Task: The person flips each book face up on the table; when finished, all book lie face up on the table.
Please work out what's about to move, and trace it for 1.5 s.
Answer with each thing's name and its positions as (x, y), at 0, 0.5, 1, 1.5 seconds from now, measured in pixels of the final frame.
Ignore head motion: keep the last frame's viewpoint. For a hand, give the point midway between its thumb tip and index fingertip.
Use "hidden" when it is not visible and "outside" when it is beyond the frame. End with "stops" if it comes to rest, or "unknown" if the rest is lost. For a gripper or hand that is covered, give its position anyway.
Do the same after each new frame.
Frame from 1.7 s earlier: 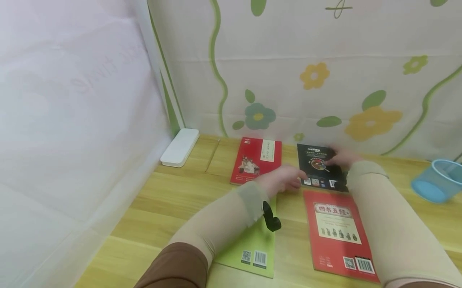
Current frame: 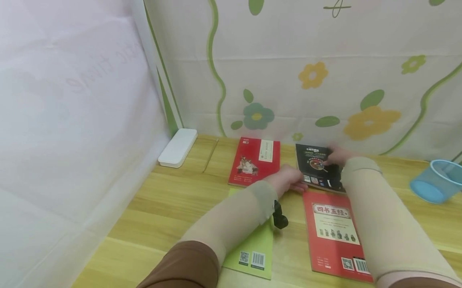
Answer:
right hand: (327, 156) (330, 148) (337, 141) unknown

